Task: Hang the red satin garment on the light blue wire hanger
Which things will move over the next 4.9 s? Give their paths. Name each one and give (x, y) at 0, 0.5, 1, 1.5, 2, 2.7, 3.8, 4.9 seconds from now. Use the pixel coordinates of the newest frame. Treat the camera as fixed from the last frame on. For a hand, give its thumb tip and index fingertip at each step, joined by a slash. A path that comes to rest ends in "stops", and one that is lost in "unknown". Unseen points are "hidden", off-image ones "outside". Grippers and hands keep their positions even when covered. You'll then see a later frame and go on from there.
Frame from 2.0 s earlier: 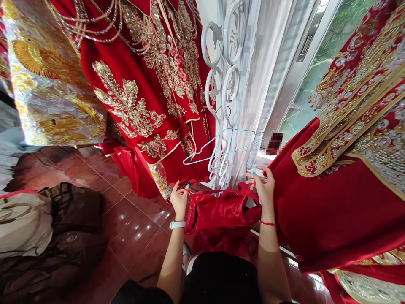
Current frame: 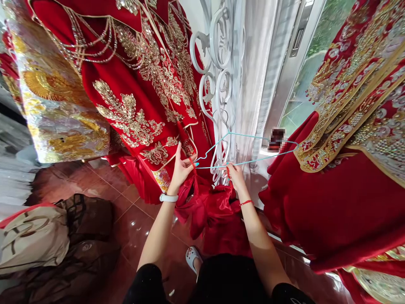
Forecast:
red satin garment: (214, 215) (214, 207) (218, 211) (221, 216) (234, 220) (235, 213) (220, 206) (217, 212)
light blue wire hanger: (233, 150) (230, 150) (231, 151) (229, 150) (231, 153) (230, 153) (223, 149) (224, 152)
left hand: (198, 164)/(180, 144) (201, 162)/(191, 142) (207, 165)/(211, 157) (204, 162)/(200, 170) (201, 165)/(195, 172) (199, 164)/(192, 170) (194, 203)/(198, 199) (183, 184)/(186, 184)
right hand: (225, 164)/(223, 166) (221, 162)/(219, 167) (222, 163)/(221, 169) (245, 176)/(242, 176) (293, 187)/(299, 179) (288, 151)/(294, 134) (249, 170)/(243, 159) (224, 182)/(216, 170)

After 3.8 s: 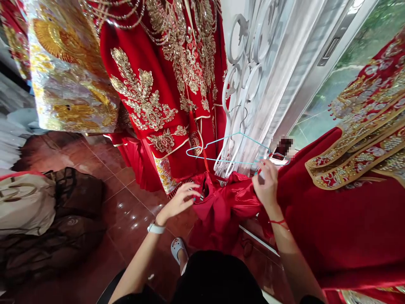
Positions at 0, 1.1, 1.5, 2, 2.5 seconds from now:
left hand: (196, 197)/(199, 193) (186, 176)/(189, 176) (184, 175)/(186, 168) (194, 165)/(191, 158) (203, 158)/(202, 156)
right hand: (257, 173)/(253, 161) (228, 181)/(222, 168) (229, 181)/(222, 168) (228, 180)/(221, 167) (201, 173)/(196, 168)

